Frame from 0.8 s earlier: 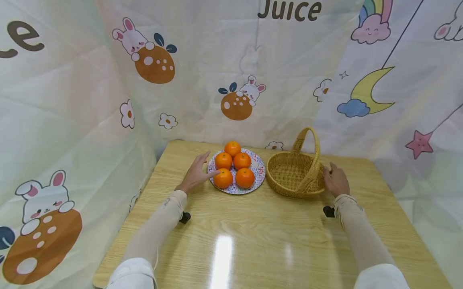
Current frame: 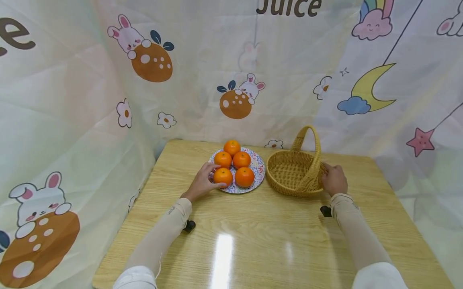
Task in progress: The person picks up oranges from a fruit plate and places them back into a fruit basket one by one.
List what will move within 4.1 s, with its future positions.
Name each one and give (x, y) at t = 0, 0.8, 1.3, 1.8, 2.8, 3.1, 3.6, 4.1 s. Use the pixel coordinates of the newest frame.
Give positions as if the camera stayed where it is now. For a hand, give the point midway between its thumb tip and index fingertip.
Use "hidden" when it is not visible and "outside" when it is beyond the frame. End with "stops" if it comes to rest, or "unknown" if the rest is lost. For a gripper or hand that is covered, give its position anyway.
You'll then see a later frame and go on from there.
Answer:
orange: (223, 177) (223, 177) (230, 162) (258, 158) (287, 164) (288, 168) (288, 175) (285, 175)
left hand: (224, 176) (224, 176) (232, 161) (260, 156) (291, 164) (293, 167) (292, 175) (290, 175)

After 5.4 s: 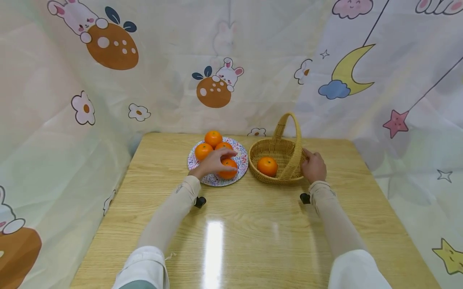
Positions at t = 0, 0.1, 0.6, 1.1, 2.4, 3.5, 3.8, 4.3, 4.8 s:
orange: (228, 169) (228, 169) (229, 169) (228, 168) (238, 154) (267, 142) (271, 144) (273, 146) (274, 148)
left hand: (238, 162) (238, 163) (237, 168) (236, 168) (246, 153) (275, 139) (279, 142) (281, 145) (282, 148)

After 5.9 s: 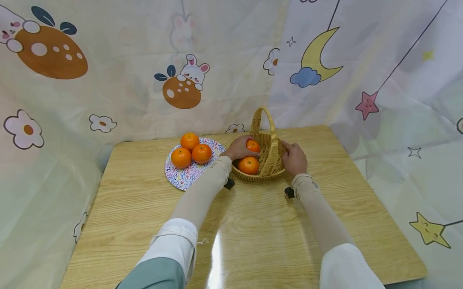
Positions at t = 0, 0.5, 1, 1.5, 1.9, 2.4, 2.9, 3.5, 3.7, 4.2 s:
orange: (181, 158) (181, 158) (181, 158) (181, 158) (181, 158) (180, 157) (179, 159) (178, 152) (180, 147) (197, 138)
left hand: (259, 146) (253, 144) (240, 137) (205, 139) (186, 146) (185, 152) (184, 154) (183, 148) (186, 142) (202, 134)

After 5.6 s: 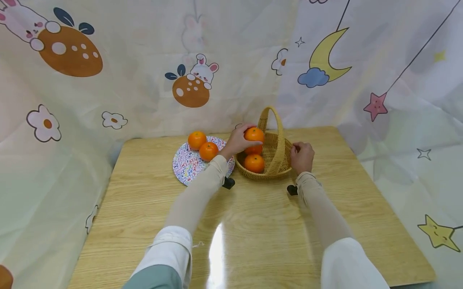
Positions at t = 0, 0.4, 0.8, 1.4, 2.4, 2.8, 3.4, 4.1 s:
orange: (254, 136) (267, 141) (273, 145) (279, 153) (280, 161) (280, 162) (274, 162) (274, 162)
left hand: (261, 133) (275, 137) (280, 143) (285, 153) (286, 160) (285, 162) (283, 157) (261, 144)

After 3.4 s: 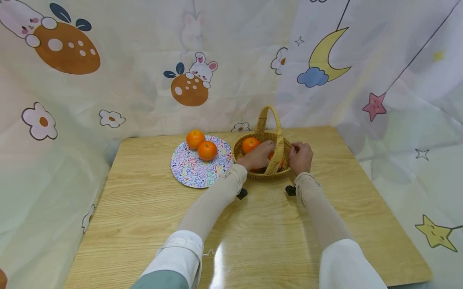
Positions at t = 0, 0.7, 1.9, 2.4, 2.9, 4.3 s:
orange: (207, 151) (207, 151) (207, 151) (209, 151) (209, 152) (249, 134)
left hand: (282, 157) (260, 143) (211, 140) (213, 147) (213, 148) (256, 130)

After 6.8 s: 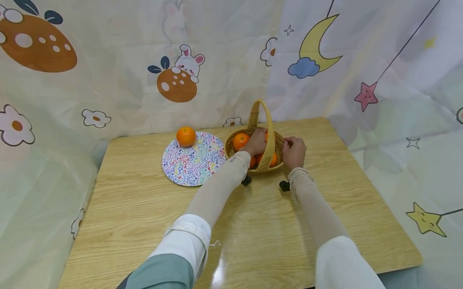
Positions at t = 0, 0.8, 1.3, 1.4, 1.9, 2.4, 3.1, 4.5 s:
orange: (186, 136) (186, 136) (186, 136) (186, 136) (186, 136) (185, 137) (185, 136) (194, 129)
left hand: (271, 135) (266, 130) (225, 127) (213, 127) (187, 128) (185, 132) (185, 134) (195, 126)

